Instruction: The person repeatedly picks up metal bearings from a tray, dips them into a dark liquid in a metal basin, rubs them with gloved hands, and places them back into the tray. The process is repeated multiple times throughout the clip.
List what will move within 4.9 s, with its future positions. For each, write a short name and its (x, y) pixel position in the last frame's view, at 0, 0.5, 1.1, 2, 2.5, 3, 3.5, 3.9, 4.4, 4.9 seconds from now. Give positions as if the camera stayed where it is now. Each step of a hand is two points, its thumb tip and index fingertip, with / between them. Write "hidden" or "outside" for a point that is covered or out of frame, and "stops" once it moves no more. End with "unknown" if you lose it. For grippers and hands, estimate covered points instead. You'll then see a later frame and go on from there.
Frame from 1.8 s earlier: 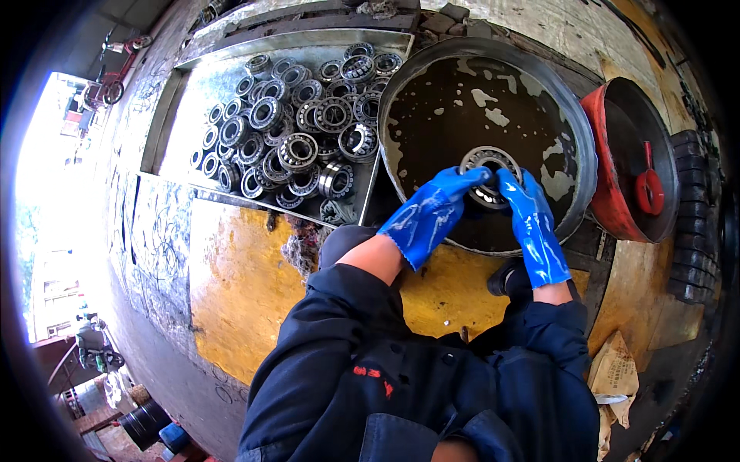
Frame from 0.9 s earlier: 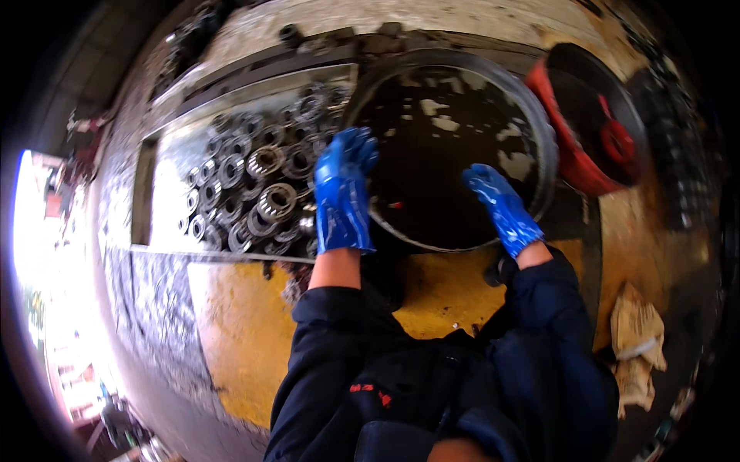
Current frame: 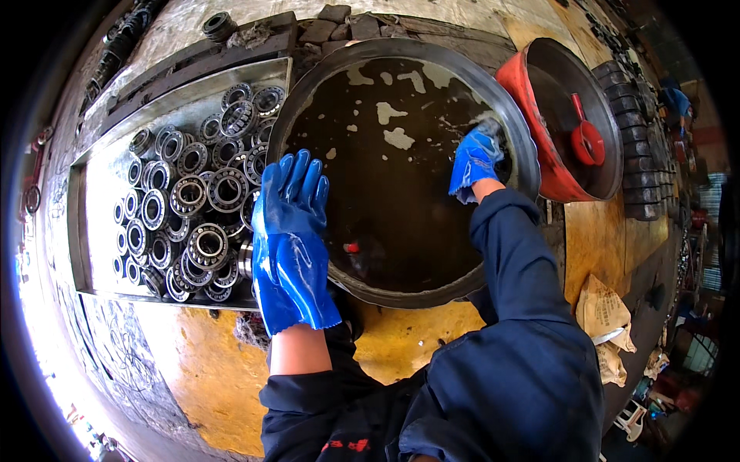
steel roller bearing: hidden hidden (447, 194) (435, 227) (431, 219) (434, 238) (434, 227) (440, 226) (431, 239) (448, 231)
left hand: (267, 167)/(289, 156) (281, 166)/(301, 155) (263, 168)/(281, 146) (249, 160)/(275, 137) (260, 159)/(286, 137) (257, 158)/(283, 139) (258, 158)/(284, 137) (272, 150)/(297, 132) (283, 146)/(316, 132) (305, 126)/(349, 123)
right hand: (474, 124)/(476, 124) (458, 123)/(458, 127) (438, 194)/(441, 193) (431, 243)/(441, 230) (422, 230)/(435, 221) (418, 229)/(434, 225) (428, 236)/(436, 229) (437, 237)/(440, 234) (442, 246)/(441, 239) (454, 235)/(452, 228)

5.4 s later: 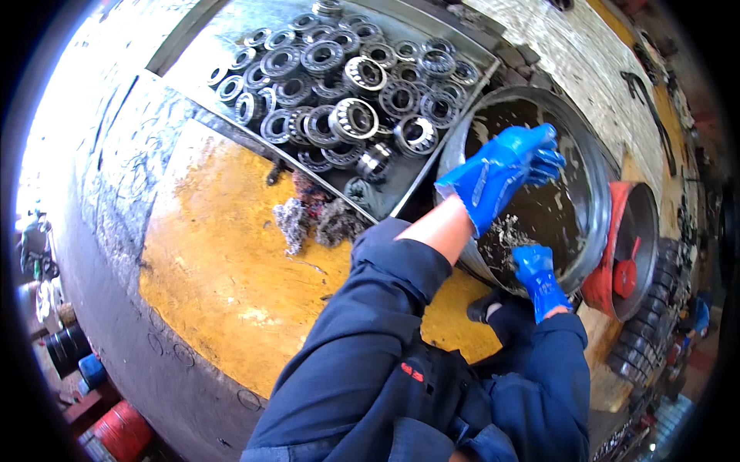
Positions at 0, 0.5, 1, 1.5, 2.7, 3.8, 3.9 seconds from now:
left hand: (550, 127)/(554, 148) (558, 161)/(552, 175) (553, 152)/(548, 165) (553, 158)/(544, 167) (554, 152)/(548, 160) (549, 147)/(543, 157) (550, 148)/(544, 157)
right hand: (517, 265)/(520, 259) (508, 251)/(509, 242) (509, 249)/(508, 240) (511, 252)/(512, 245) (518, 259)/(522, 260) (510, 263)/(509, 257) (511, 266)/(510, 259)

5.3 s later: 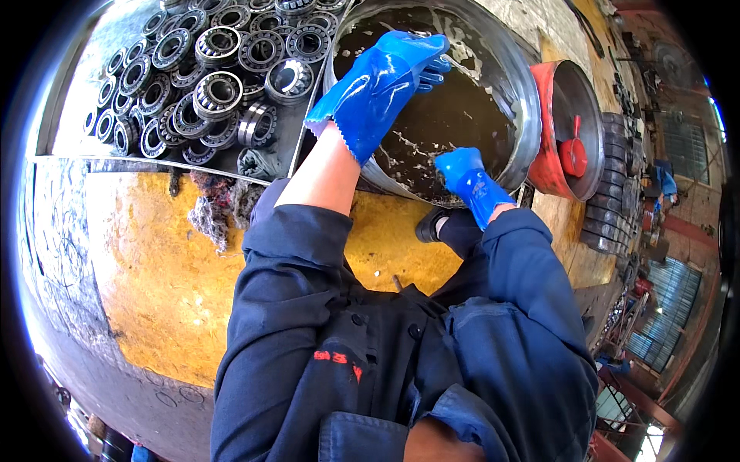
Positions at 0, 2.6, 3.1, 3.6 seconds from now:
steel roller bearing: (442, 172) (463, 169) stops

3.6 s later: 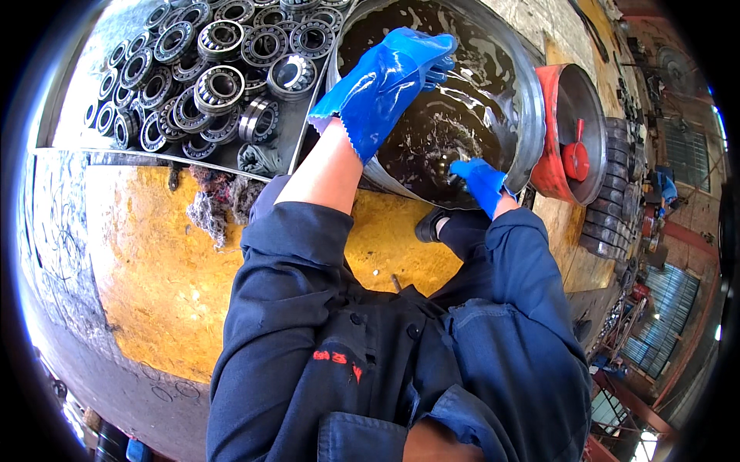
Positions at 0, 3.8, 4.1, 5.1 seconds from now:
steel roller bearing: (458, 170) (446, 169) (449, 170) (455, 137)
left hand: (453, 40)/(450, 51) (448, 37)/(445, 47) (452, 34)/(447, 47) (462, 53)/(452, 57)
right hand: (452, 170)/(454, 167) (448, 170)/(445, 167) (452, 177)/(452, 171) (472, 141)/(476, 147)

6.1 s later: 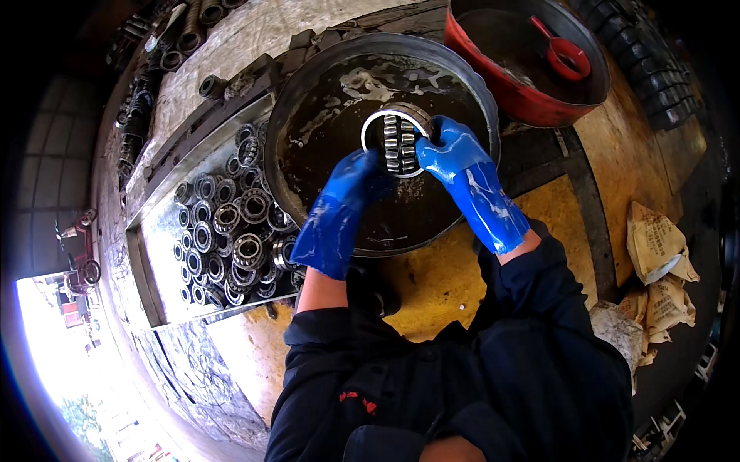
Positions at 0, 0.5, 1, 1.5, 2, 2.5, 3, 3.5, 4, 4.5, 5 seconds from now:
steel roller bearing: (394, 142) (396, 162) (393, 152) (388, 149) (388, 159) (384, 160) (372, 168) (381, 168) (392, 159) stops
left hand: (367, 149)/(381, 153) (379, 168)/(384, 164) (363, 164)/(362, 166) (361, 162)/(358, 163) (363, 171)/(364, 166) (358, 158)/(367, 168) (328, 146)/(361, 141) (348, 161)/(350, 152) (361, 154)/(366, 152) (375, 151)/(368, 145) (375, 153)/(369, 147)
right hand: (418, 142)/(420, 133) (408, 149)/(411, 141) (421, 115)/(421, 116) (395, 146)/(399, 133) (404, 134)/(406, 127) (403, 152)/(407, 153) (397, 153)/(399, 165) (407, 131)/(408, 143) (417, 121)/(422, 132) stops

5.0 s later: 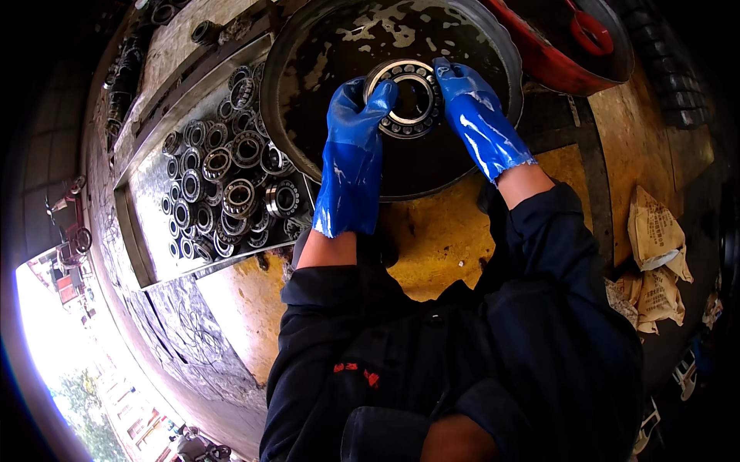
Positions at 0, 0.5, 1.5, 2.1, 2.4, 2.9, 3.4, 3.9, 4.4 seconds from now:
steel roller bearing: (404, 99) (413, 101) hidden (239, 159) stops
steel roller bearing: hidden hidden hidden hidden hidden (449, 51) (437, 121) (432, 147) (429, 138)
left hand: (390, 86)/(381, 81) (391, 86)/(384, 85) (220, 137)/(223, 122) (240, 115)/(262, 105) (249, 108)/(271, 97) (249, 103)/(271, 92) (241, 98)/(263, 86) (237, 101)/(251, 81) (239, 100)/(258, 80)
right hand: (439, 56)/(441, 69) (432, 76)/(438, 75) (425, 77)/(450, 68) (430, 43)/(443, 48) (438, 45)/(443, 43) (449, 68)/(451, 64) (442, 113)/(448, 102) (437, 149)/(448, 143) (425, 154)/(439, 139)

